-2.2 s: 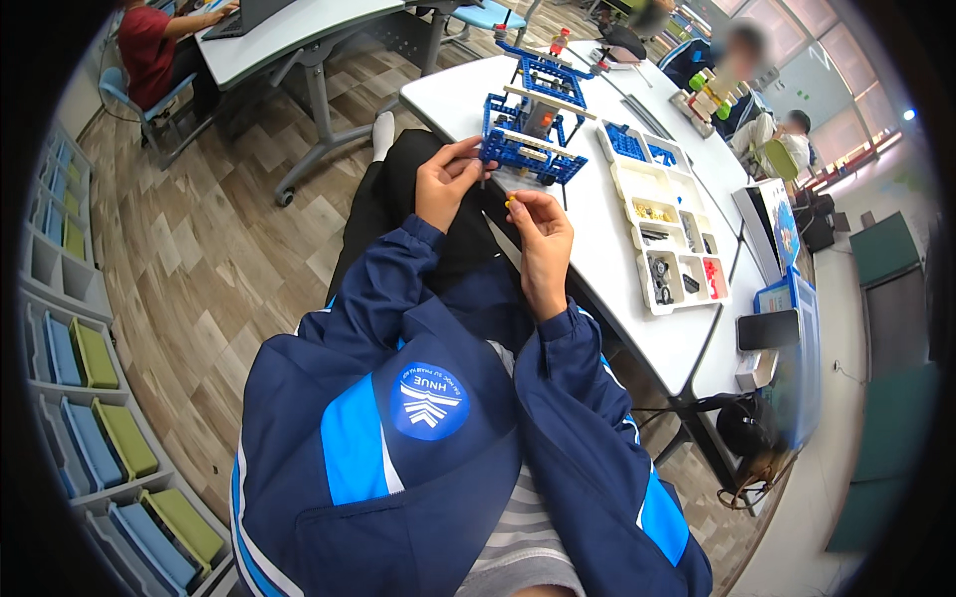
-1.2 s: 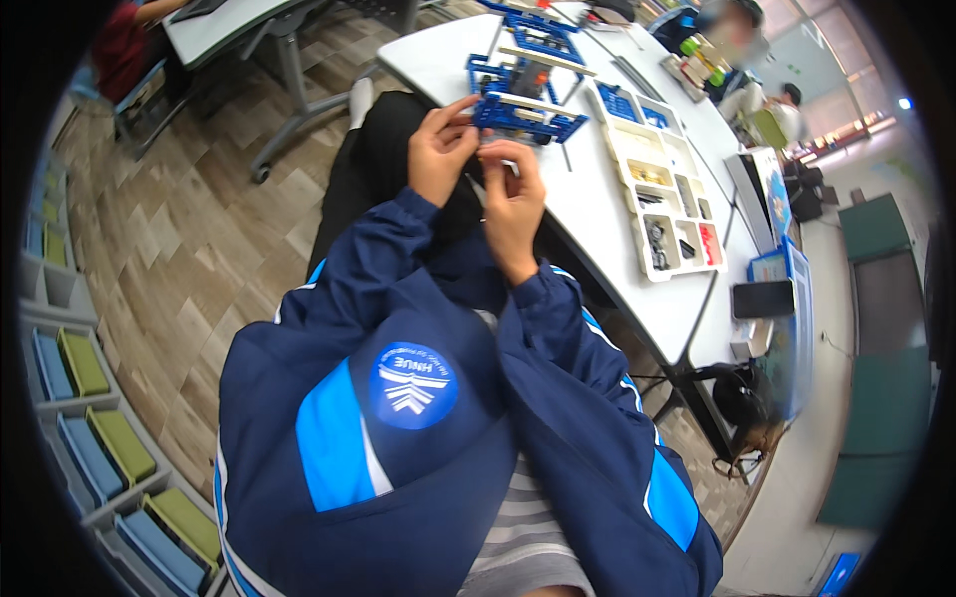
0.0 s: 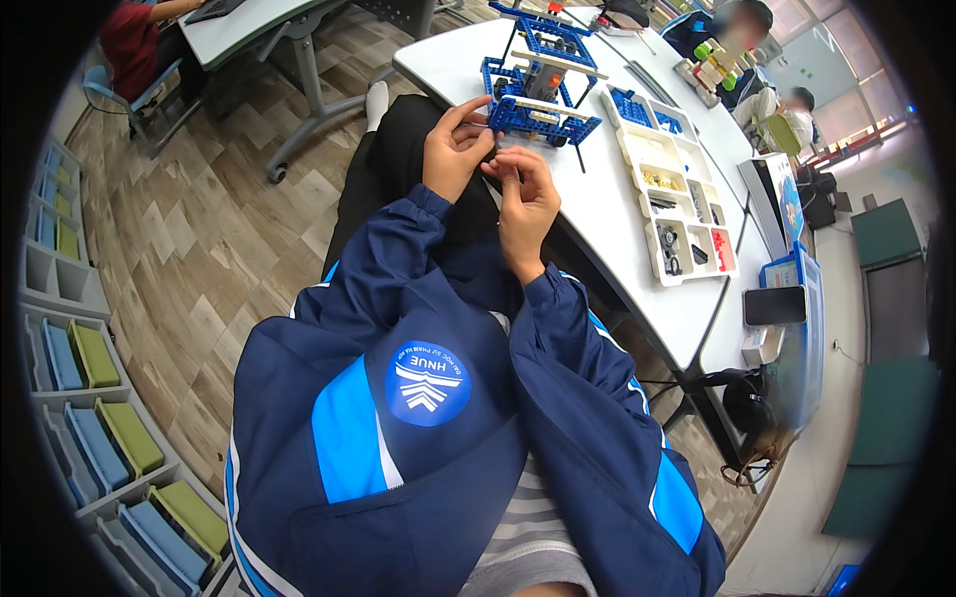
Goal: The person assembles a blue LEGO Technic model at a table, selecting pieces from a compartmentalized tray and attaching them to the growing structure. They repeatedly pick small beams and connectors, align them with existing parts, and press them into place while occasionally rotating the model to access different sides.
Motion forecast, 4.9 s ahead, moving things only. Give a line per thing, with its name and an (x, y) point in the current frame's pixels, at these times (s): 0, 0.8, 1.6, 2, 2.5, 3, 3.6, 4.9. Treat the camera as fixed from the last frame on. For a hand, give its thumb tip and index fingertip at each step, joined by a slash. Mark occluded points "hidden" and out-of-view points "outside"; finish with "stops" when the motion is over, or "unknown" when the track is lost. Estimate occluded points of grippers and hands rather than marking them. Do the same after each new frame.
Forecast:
small yellow LEGO bush: hidden hidden (546, 171) (531, 172) (511, 174) (522, 174) hidden hidden
left hand: (488, 135)/(488, 100) (492, 138)/(489, 105) (481, 128)/(471, 96) (509, 177)/(510, 173) (504, 178)/(506, 170) (515, 174)/(519, 172) (503, 156)/(502, 150) (605, 215)/(607, 211)
right hand: (503, 162)/(497, 155) (496, 161)/(487, 158) (546, 183)/(540, 181) (520, 182)/(523, 172) (523, 182)/(534, 170) (526, 184)/(533, 171) (610, 216)/(610, 210) (719, 252)/(716, 246)

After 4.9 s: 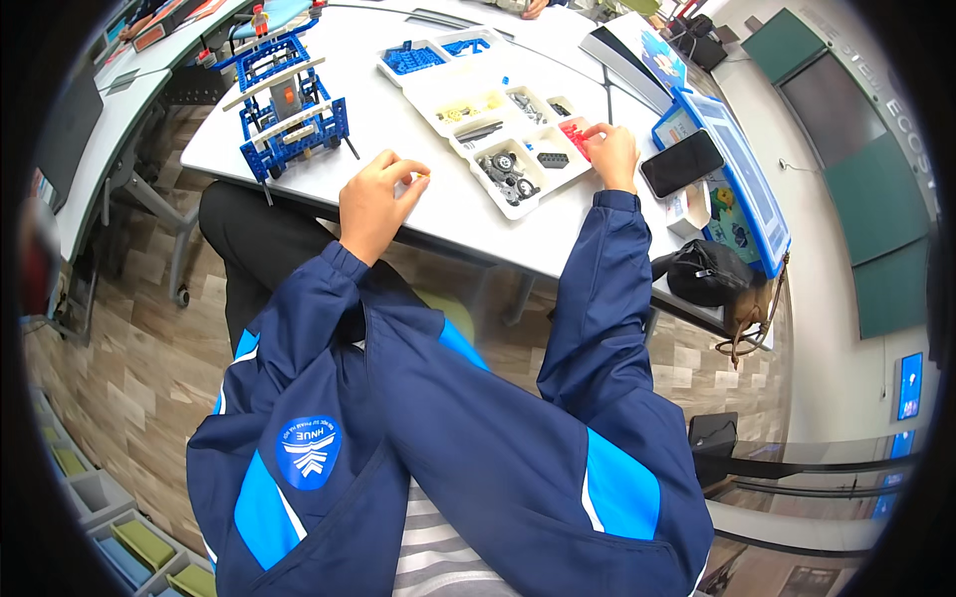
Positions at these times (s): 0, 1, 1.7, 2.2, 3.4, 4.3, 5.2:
small red LEGO connector: hidden hidden hidden hidden hidden (581, 120) (282, 199)
left hand: (424, 181)/(425, 176) (419, 179)/(422, 175) (417, 179)/(421, 175) (414, 180)/(419, 176) (413, 182)/(419, 177) (412, 181)/(417, 170) (266, 197)/(272, 187)
right hand: (593, 141)/(587, 136) (573, 127)/(578, 126) (572, 143)/(567, 139) (569, 142)/(567, 140) (580, 132)/(585, 128) (583, 120)/(582, 119) (285, 190)/(275, 188)

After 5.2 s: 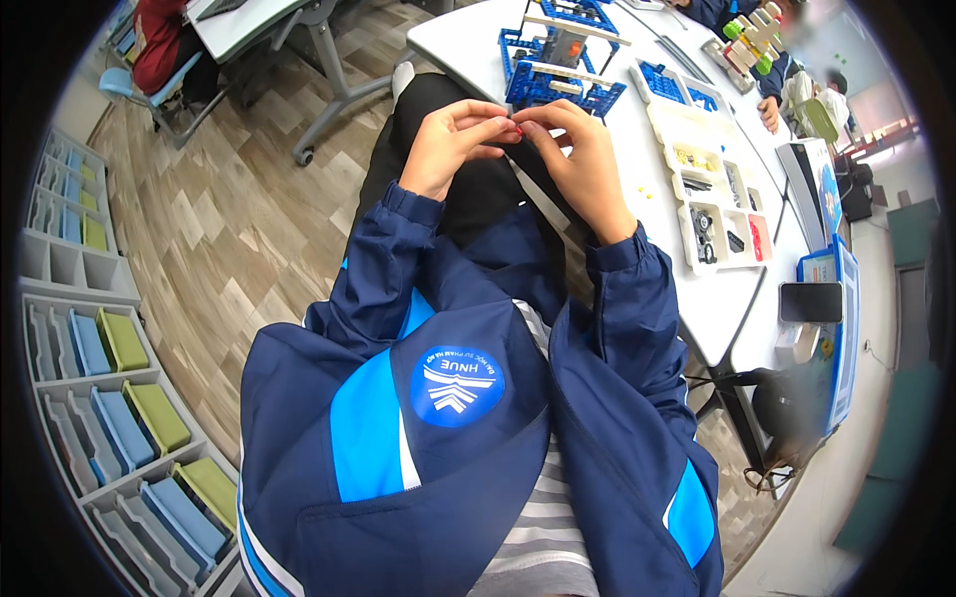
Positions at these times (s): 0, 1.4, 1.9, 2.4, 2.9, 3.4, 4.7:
blue LEGO Technic model: (563, 52) (563, 52) (550, 32) (550, 33) (554, 43) (555, 42) (558, 32)
small red LEGO connector: (518, 131) hidden (523, 109) (524, 107) stops
left hand: (503, 120)/(507, 114) (509, 122)/(495, 73) (528, 119)/(517, 54) (527, 118)/(515, 53) (530, 118)/(512, 54) (525, 115)/(512, 52) (512, 90)/(521, 41)
right hand: (531, 126)/(521, 118) (528, 114)/(526, 107) (529, 102)/(526, 97) (533, 105)/(526, 94) (547, 117)/(526, 94) (602, 91)/(600, 70) (553, 108)/(561, 71)

